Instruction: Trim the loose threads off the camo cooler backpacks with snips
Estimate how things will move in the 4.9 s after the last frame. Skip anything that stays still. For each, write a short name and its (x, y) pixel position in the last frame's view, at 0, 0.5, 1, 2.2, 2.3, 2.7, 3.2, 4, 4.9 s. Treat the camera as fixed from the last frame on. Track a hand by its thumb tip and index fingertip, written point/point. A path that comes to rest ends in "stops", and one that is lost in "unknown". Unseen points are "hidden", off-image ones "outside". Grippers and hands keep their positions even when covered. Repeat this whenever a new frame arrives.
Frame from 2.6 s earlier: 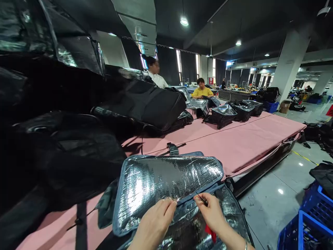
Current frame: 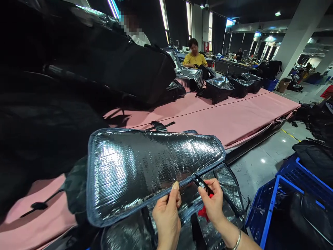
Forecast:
camo cooler backpack with silver and gray lining: (162, 194) (161, 193) (163, 194) (170, 198) (174, 197) (173, 195) (170, 190) stops
black thread snips with red ribbon: (203, 185) (204, 184) (204, 186) (201, 176) (199, 174) (197, 169) (196, 161) (195, 165) (186, 163)
left hand: (179, 185)/(176, 202) (178, 184)/(176, 200) (178, 185)/(176, 202) (177, 184)/(180, 194) (176, 183)/(180, 193) (176, 188)/(181, 188) (174, 174)/(175, 176) (173, 172)/(175, 178) (172, 172)/(173, 177)
right hand: (200, 188)/(203, 185) (202, 187)/(204, 183) (202, 189)/(203, 185) (203, 181)/(200, 174) (202, 177)/(198, 170) (205, 166)/(193, 168) (193, 167)/(193, 167) (194, 164)/(192, 169) (185, 168)/(184, 163)

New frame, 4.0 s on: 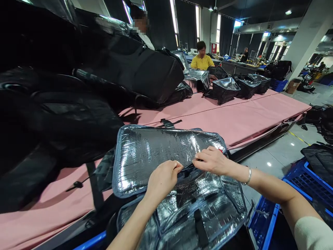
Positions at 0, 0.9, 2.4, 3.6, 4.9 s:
camo cooler backpack with silver and gray lining: (176, 183) (176, 183) (176, 182) (183, 184) (185, 183)
black thread snips with red ribbon: (200, 161) (191, 160) (201, 157) (199, 165) (181, 186)
left hand: (179, 166)/(180, 173) (178, 167)/(179, 172) (195, 175)/(195, 175) (150, 216)/(152, 220) (144, 190)/(141, 199)
right hand: (199, 160)/(196, 165) (190, 163)/(189, 159) (201, 161)/(199, 155) (199, 167)/(192, 163) (182, 190)/(181, 186)

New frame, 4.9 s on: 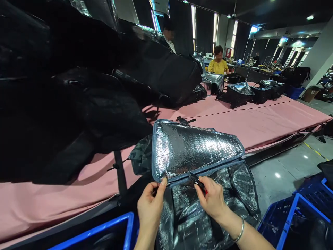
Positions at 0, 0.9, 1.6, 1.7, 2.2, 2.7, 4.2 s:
black thread snips with red ribbon: (197, 182) (195, 188) (196, 183) (195, 183) (195, 183) (197, 184) (197, 162)
left hand: (166, 181)/(162, 189) (166, 181)/(162, 189) (166, 181)/(163, 189) (166, 181)/(163, 189) (166, 181)/(162, 190) (164, 182)/(162, 190) (179, 172)/(164, 180)
right hand: (198, 186)/(197, 182) (196, 190)/(195, 188) (197, 187)/(197, 183) (197, 187)/(196, 183) (196, 187)/(196, 183) (196, 189)/(196, 184) (196, 163)/(195, 163)

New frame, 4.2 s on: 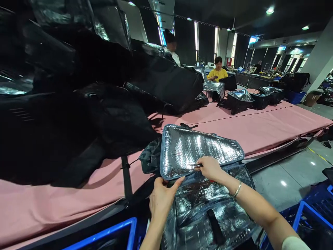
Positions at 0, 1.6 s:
camo cooler backpack with silver and gray lining: (204, 182) (199, 162)
black thread snips with red ribbon: (198, 166) (209, 138)
left hand: (181, 175)/(168, 183) (179, 152)/(165, 160)
right hand: (197, 167)/(197, 167) (193, 146)/(194, 150)

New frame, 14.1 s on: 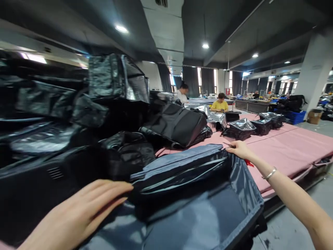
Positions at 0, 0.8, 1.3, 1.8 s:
camo cooler backpack with silver and gray lining: (182, 201) (177, 219) (193, 209) (184, 198)
black thread snips with red ribbon: (230, 145) (232, 148) (233, 149) (201, 182)
left hand: (122, 200)/(130, 187) (128, 192)/(124, 201) (181, 172)/(183, 169) (185, 161)/(179, 165)
right hand: (226, 149)/(229, 152) (227, 152)/(233, 157) (229, 151)/(232, 154) (205, 186)/(203, 192)

